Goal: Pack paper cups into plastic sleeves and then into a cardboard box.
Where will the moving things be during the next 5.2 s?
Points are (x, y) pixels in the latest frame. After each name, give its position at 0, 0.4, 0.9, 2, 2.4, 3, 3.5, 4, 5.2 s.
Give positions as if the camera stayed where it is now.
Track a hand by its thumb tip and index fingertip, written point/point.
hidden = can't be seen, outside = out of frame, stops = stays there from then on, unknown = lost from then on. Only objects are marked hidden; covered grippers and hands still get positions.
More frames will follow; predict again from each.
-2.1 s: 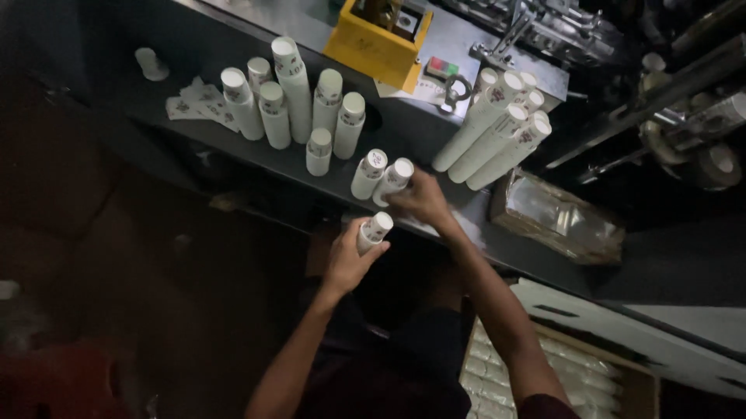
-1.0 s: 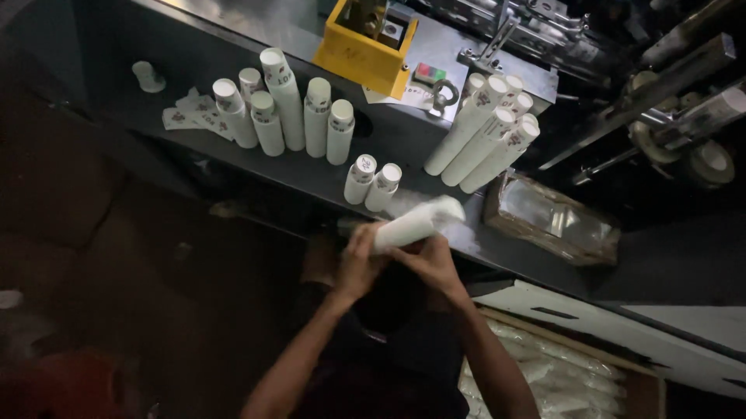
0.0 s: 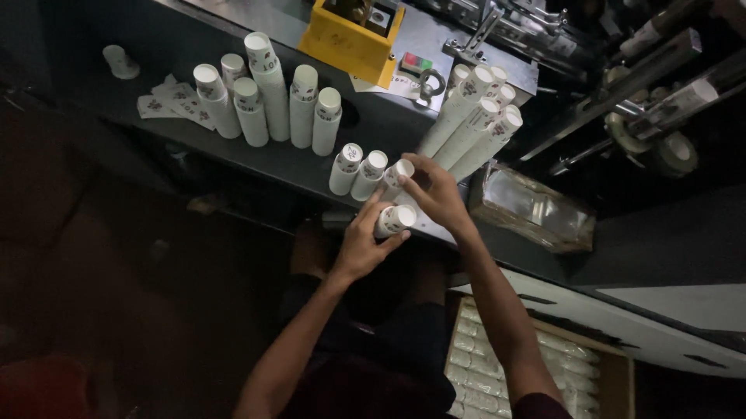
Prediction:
white paper cup stack: (394, 221) (393, 221) (392, 220) hidden hidden (382, 231) (383, 226) (391, 223) (430, 195)
white paper cup stack: (326, 121) (326, 121) (326, 121) (293, 120) (320, 151) (437, 202) (414, 186) (415, 186) (401, 187)
left hand: (408, 236)/(395, 206) (407, 236)/(393, 205) (396, 238)/(373, 192) (298, 177)/(271, 147) (294, 191)/(276, 167) (390, 244)/(383, 229) (395, 237)/(382, 211) (402, 242)/(390, 211) (408, 233)/(406, 210)
right hand: (399, 183)/(408, 153) (398, 183)/(405, 158) (380, 243)/(380, 214) (284, 128)/(301, 112) (313, 162)/(320, 156) (409, 233)/(414, 213) (409, 206)/(421, 172) (412, 192)/(425, 171) (423, 203)/(445, 176)

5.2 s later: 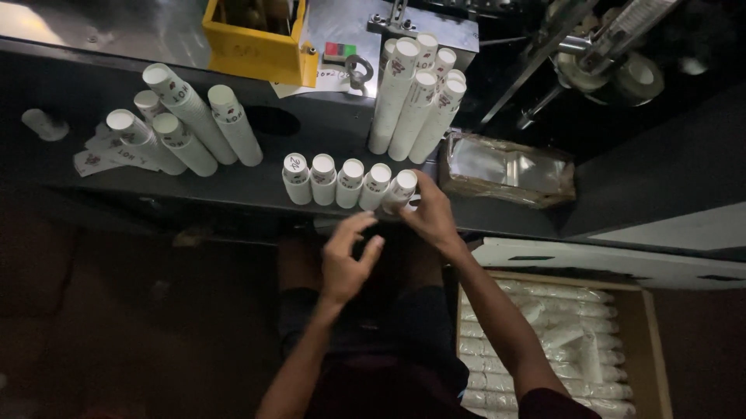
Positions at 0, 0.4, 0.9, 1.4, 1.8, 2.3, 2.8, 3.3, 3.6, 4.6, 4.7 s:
white paper cup stack: (235, 126) (235, 119) (237, 158) (384, 251) (380, 245) (393, 257) (414, 247) (412, 240) (447, 208) (424, 200) (414, 200)
left hand: (379, 240)/(371, 218) (245, 150)/(214, 141) (239, 201)/(216, 188) (384, 273)/(366, 240) (390, 263)/(371, 255) (403, 279)/(385, 252) (424, 273)/(405, 243) (413, 258)/(395, 236) (408, 257)/(385, 226) (417, 261)/(402, 234) (412, 260)/(397, 232)
right hand: (392, 203)/(407, 171) (391, 202)/(406, 171) (414, 220)/(420, 202) (383, 269)/(385, 237) (408, 243)/(417, 211) (393, 212)/(411, 183) (405, 197)/(412, 174) (406, 264)/(406, 230) (422, 240)/(426, 214) (430, 213)/(449, 170) (439, 227)/(446, 200)

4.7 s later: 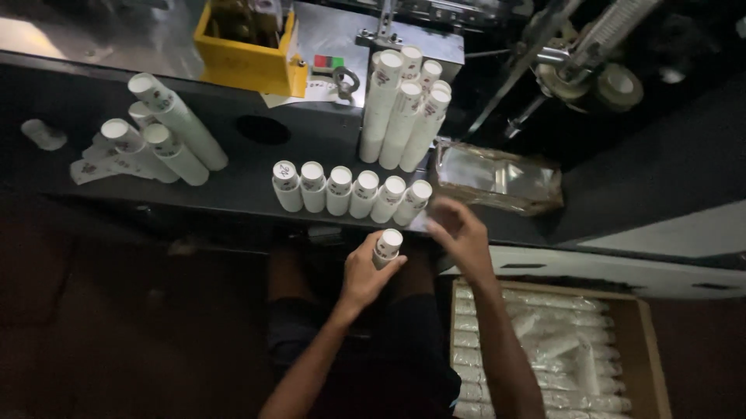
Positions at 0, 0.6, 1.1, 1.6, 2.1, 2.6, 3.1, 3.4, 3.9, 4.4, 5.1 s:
white paper cup stack: (176, 155) (176, 155) (193, 186) (422, 258) (430, 206) (461, 189) (440, 213) (442, 210) (452, 200) (428, 208) (428, 208)
left hand: (404, 260)/(388, 233) (202, 182)/(171, 172) (218, 210)/(194, 204) (415, 274)/(410, 240) (419, 276)/(409, 245) (434, 271)/(426, 243) (434, 270)/(428, 242) (435, 271)/(428, 245) (422, 281)/(414, 256) (420, 265)/(408, 236) (166, 188)/(117, 165)
right hand: (429, 227)/(435, 201) (416, 235)/(431, 218) (432, 244)/(443, 226) (412, 270)/(422, 242) (420, 221)/(427, 194) (443, 206)/(454, 185) (434, 226)/(447, 200) (431, 224)/(445, 199) (440, 215)/(456, 187) (432, 245)/(446, 214) (424, 250)/(443, 220)

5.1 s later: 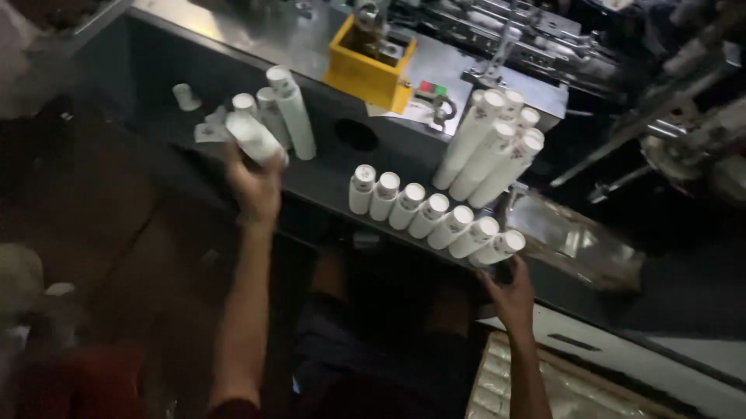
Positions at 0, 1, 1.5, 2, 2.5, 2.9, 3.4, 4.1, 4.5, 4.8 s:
white paper cup stack: (246, 112) (331, 212) (531, 279) (523, 239) (529, 240) (523, 245) (513, 246) stops
tall white paper cup stack: (291, 112) (291, 112) (291, 112) (291, 112) (291, 112) (291, 112) (291, 112) (278, 91) (263, 51) (387, 169)
left hand: (281, 152)/(250, 125) (354, 244)/(339, 222) (497, 292)/(499, 270) (489, 288)/(482, 263) (503, 291)/(494, 262) (468, 291)/(460, 261) (262, 115)/(211, 93) (300, 107)/(269, 89) (288, 89)/(261, 64) (388, 213)/(392, 188)
right hand: (479, 273)/(506, 249) (489, 272)/(502, 256) (497, 289)/(518, 266) (511, 256)/(537, 227) (533, 259)/(555, 240) (507, 263)/(534, 231) (511, 276)/(526, 261) (521, 275)/(531, 266) (531, 281)/(538, 271) (533, 288)/(544, 271)

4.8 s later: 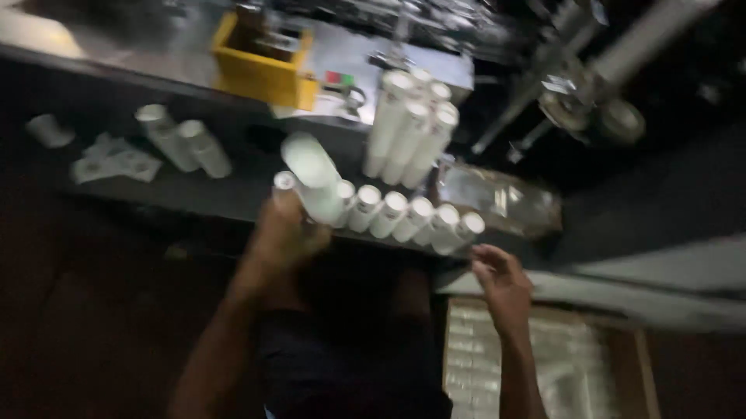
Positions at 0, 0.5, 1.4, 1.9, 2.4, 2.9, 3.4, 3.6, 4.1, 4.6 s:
tall white paper cup stack: (315, 178) (498, 263) (472, 231) stops
clear plastic sleeve: hidden hidden hidden hidden hidden (497, 184) (509, 185) (481, 195) (428, 281) (409, 290)
left hand: (326, 223)/(324, 197) (459, 285)/(459, 244) (359, 249)/(343, 213) (190, 124)/(145, 109) (205, 131)/(118, 108) (242, 165)/(228, 165) (290, 248)/(258, 232) (414, 267)/(385, 202) (423, 268)/(415, 281) (435, 254)/(422, 257)
right hand: (478, 264)/(484, 246) (470, 277)/(484, 252) (505, 231)/(516, 216) (495, 235)/(502, 226) (504, 254)/(515, 246) (500, 170)/(506, 167) (517, 163)/(520, 164) (487, 203)/(500, 201) (432, 293)/(435, 259) (411, 304)/(410, 301)

